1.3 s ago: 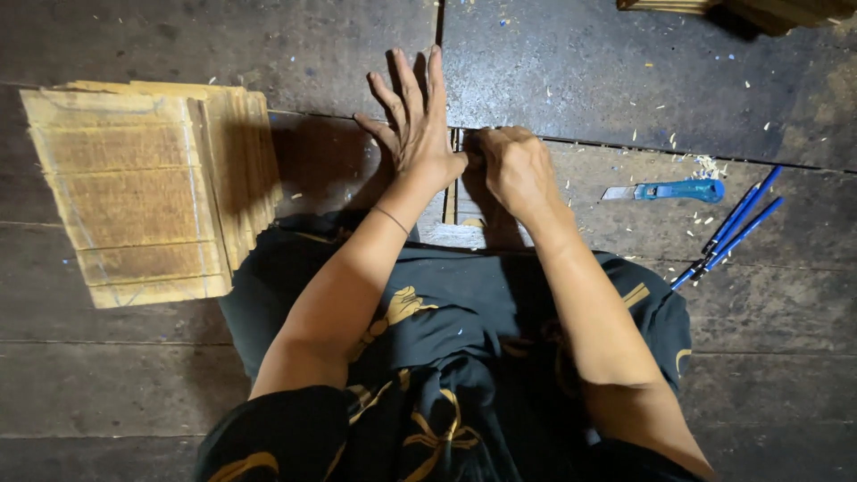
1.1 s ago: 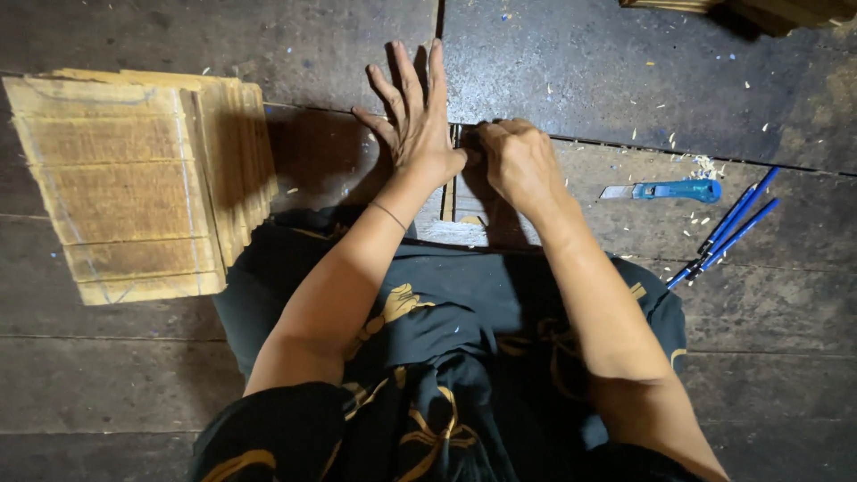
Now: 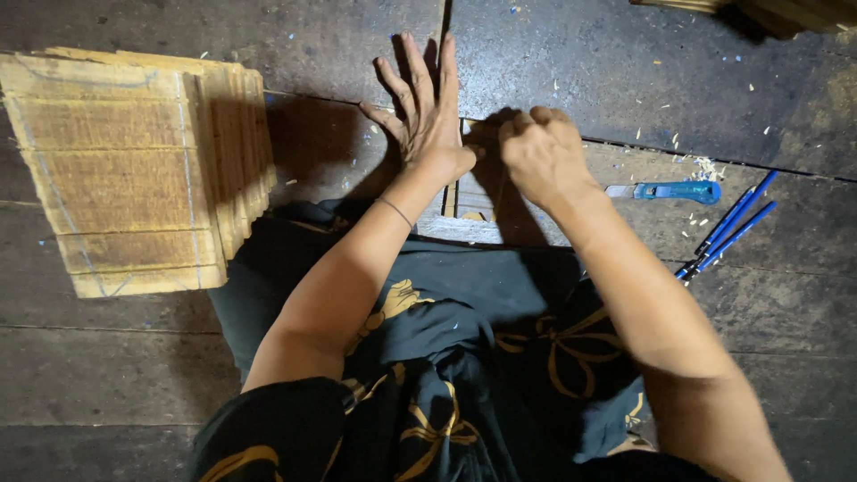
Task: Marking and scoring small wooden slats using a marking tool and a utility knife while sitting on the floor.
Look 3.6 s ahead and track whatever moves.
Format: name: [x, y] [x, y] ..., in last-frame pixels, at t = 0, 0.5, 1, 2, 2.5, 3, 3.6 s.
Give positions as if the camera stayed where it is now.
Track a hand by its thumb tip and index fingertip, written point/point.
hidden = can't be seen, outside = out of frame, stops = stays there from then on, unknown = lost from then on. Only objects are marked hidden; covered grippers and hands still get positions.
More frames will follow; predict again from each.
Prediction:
blue marking pen: hidden [526, 193] [477, 237] [475, 229] [484, 227] [532, 197] [624, 234]
small wooden slat: [471, 177] [471, 177] [471, 177] [471, 177] [471, 177] [471, 177] [491, 172]
flat grey template: [478, 177] [478, 177] [478, 177] [478, 177] [478, 177] [487, 185] [545, 195]
left hand: [457, 159]/[446, 39] [466, 163]/[472, 129] [469, 204]/[480, 168] [473, 202]/[482, 166] [473, 202]/[481, 166] [458, 188]/[468, 165] [501, 216]/[491, 161]
right hand: [532, 145]/[519, 147] [531, 212]/[530, 190] [484, 252]/[484, 234] [483, 249]/[483, 230] [483, 250]/[488, 235] [458, 231]/[519, 199] [580, 247]/[633, 229]

